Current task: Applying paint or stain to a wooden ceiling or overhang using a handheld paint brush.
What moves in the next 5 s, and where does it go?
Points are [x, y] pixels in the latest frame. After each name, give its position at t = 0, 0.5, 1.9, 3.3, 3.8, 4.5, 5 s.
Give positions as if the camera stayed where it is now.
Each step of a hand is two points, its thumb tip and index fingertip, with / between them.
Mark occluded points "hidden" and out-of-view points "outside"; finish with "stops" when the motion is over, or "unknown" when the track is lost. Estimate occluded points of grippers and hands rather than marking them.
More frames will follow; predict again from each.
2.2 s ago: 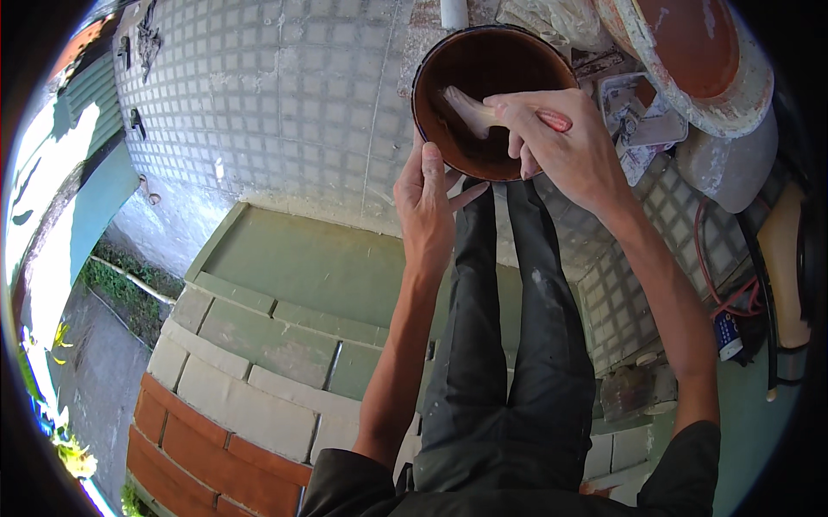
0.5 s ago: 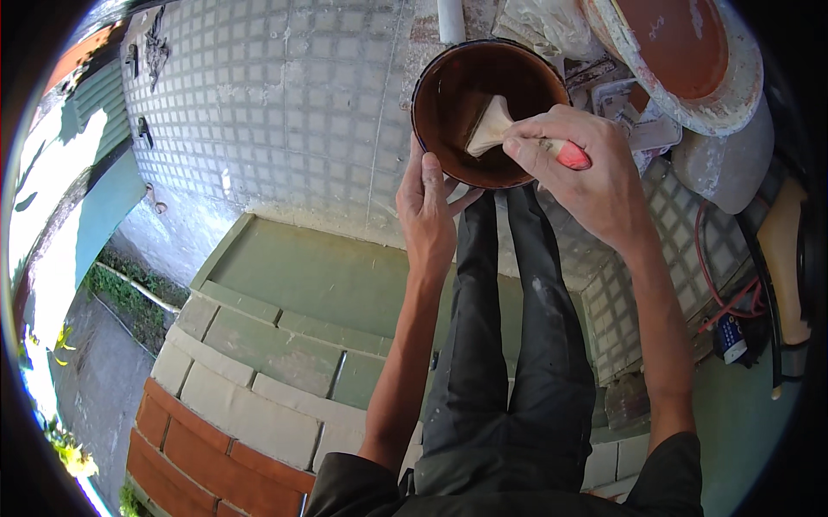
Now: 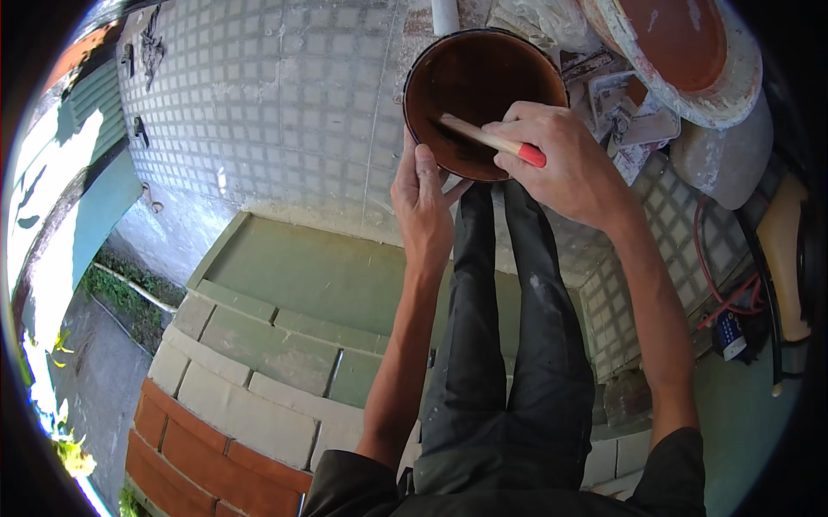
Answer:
wooden paint brush with red tip: [485, 137] [483, 114] [482, 116] [745, 356] [636, 467] [588, 486] [612, 480]
left hand: [419, 144]/[429, 127] [419, 144]/[429, 126] [421, 143]/[422, 119] [486, 340]/[491, 310] [634, 441]/[638, 420] [606, 484]/[612, 485] [609, 479]/[610, 480]
right hand: [500, 151]/[490, 125] [514, 124]/[504, 110] [510, 121]/[500, 102] [732, 406]/[741, 363] [622, 476]/[630, 467] [584, 487]/[585, 484] [615, 490]/[604, 494]

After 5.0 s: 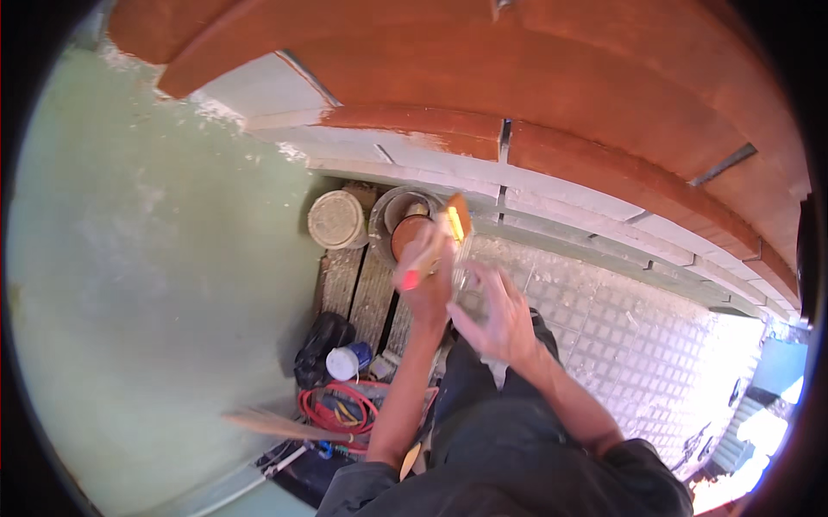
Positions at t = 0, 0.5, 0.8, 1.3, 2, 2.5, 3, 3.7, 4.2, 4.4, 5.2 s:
wooden paint brush with red tip: [437, 240] [429, 206] [486, 207] [403, 193] [410, 193] [464, 216] [464, 213] [407, 192] [397, 188] [475, 190] [421, 176]
left hand: [449, 247]/[434, 227] [436, 206]/[407, 203] [493, 208]/[473, 197] [417, 193]/[406, 188] [422, 192]/[410, 184] [473, 211]/[460, 203] [507, 214]/[492, 201] [418, 195]/[406, 185] [408, 180]/[396, 169] [475, 181]/[462, 167] [420, 184]/[408, 176]
right hand: [464, 304]/[471, 271] [498, 354]/[498, 338] [514, 358]/[513, 344] [514, 359]/[512, 347] [518, 364]/[515, 353] [521, 366]/[520, 355] [519, 367]/[517, 356] [522, 365]/[520, 355] [519, 365]/[516, 354] [513, 362]/[511, 353] [510, 362]/[508, 352]

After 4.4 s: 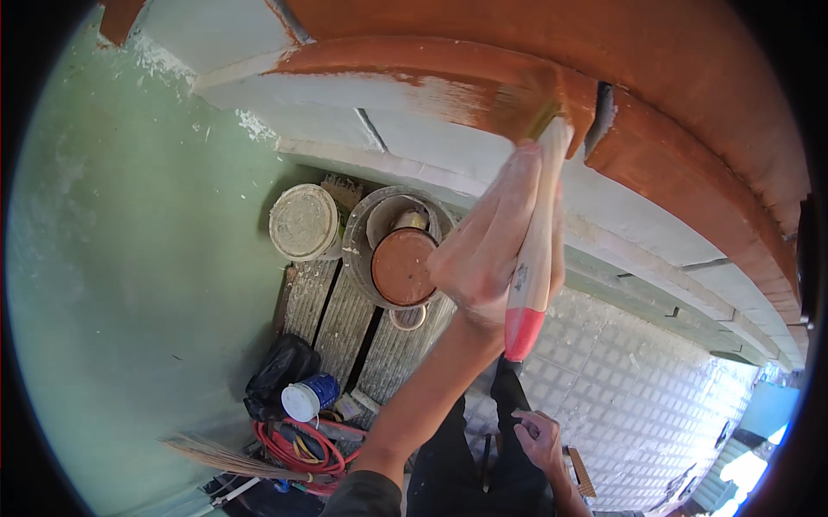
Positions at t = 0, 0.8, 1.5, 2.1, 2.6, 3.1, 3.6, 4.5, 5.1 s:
wooden paint brush with red tip: [543, 200] [438, 158] [521, 192] [354, 172] [428, 161] [355, 154] [429, 165] [446, 181] [496, 211]
left hand: [544, 184]/[524, 151] [437, 173]/[412, 156] [524, 196]/[499, 178] [371, 177]/[350, 167] [438, 165]/[418, 140] [369, 147]/[349, 134] [449, 164]/[415, 141] [469, 189]/[453, 154] [508, 210]/[485, 177]

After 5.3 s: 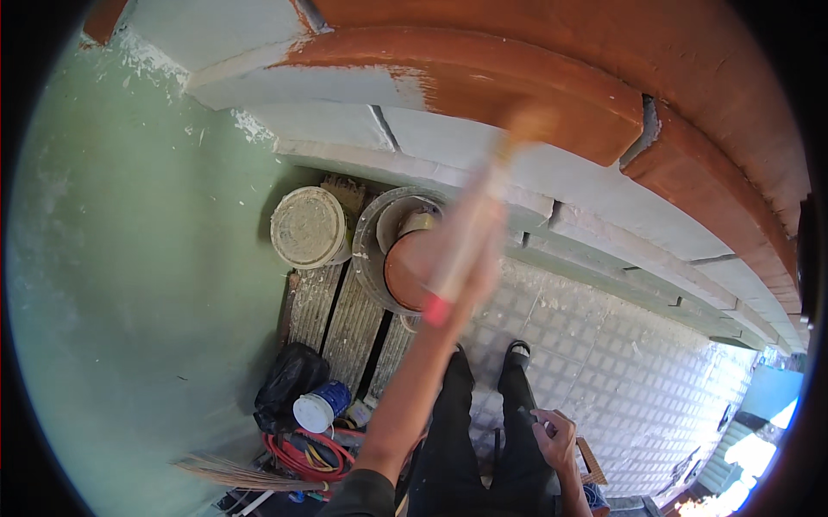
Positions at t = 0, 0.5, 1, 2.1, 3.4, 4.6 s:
wooden paint brush with red tip: [484, 207] [481, 200] [435, 185] [313, 183] [507, 190] [294, 154]
left hand: [481, 204]/[466, 178] [495, 201]/[469, 180] [456, 202]/[438, 186] [339, 173]/[317, 163] [500, 176]/[476, 135] [293, 149]/[283, 136]

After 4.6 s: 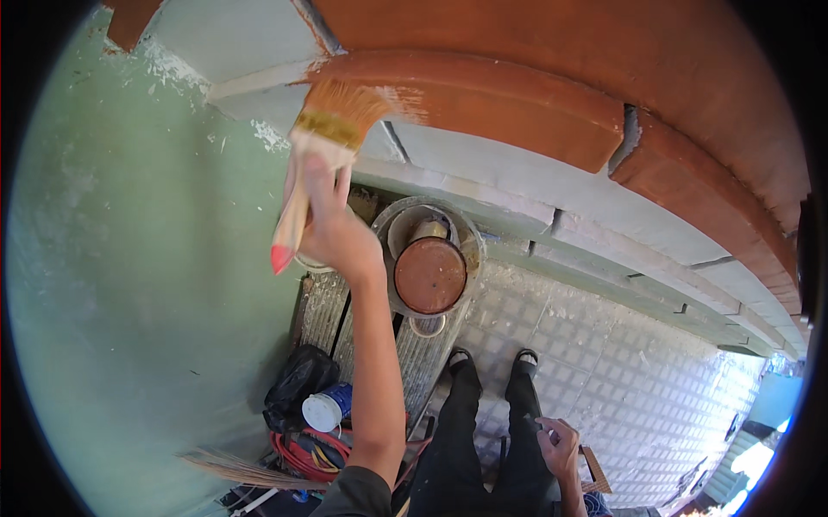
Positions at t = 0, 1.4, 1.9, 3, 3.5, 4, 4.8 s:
wooden paint brush with red tip: [314, 162] [296, 161] [502, 200] [374, 161] [544, 230] [296, 170] [418, 173]
left hand: [314, 158]/[304, 146] [310, 158]/[292, 146] [509, 212]/[499, 165] [379, 151]/[358, 127] [544, 233]/[526, 197] [309, 164]/[290, 155] [435, 187]/[406, 151]
right hand: [541, 434]/[539, 421] [534, 430]/[530, 416] [513, 429]/[509, 416] [541, 430]/[537, 417] [543, 432]/[539, 420] unknown

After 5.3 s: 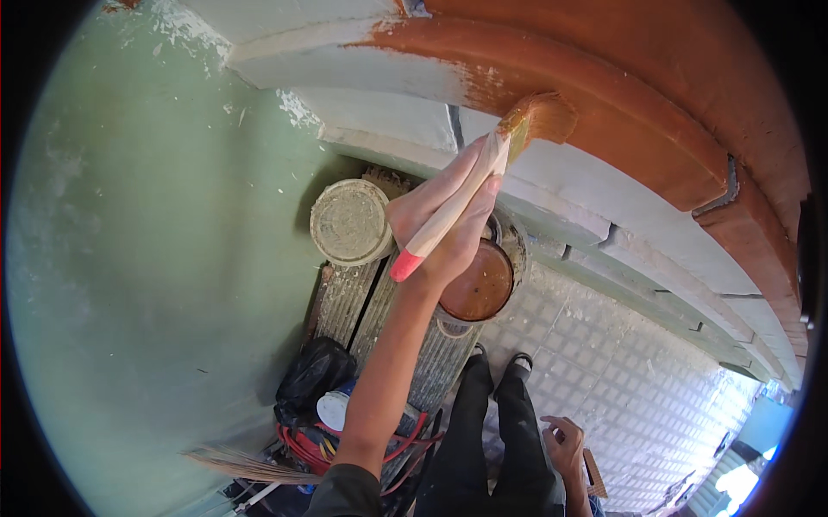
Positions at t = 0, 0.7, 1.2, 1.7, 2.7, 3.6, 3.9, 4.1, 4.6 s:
wooden paint brush with red tip: [479, 174] [318, 157] [559, 218] [539, 209] [446, 157] [466, 144] [305, 132] [392, 248] [429, 158]
left hand: [489, 176]/[475, 135] [333, 154]/[316, 139] [558, 224]/[552, 202] [544, 207]/[535, 164] [462, 160]/[440, 125] [483, 150]/[462, 111] [318, 136]/[302, 120] [395, 260]/[381, 243] [438, 165]/[429, 137]
right hand: [548, 433]/[544, 421] [559, 438]/[556, 425] [563, 438]/[560, 425] [564, 443]/[562, 429] [564, 441]/[561, 429] [564, 436]/[561, 423] [563, 439]/[561, 426] [554, 430]/[552, 416] [550, 436]/[547, 424]

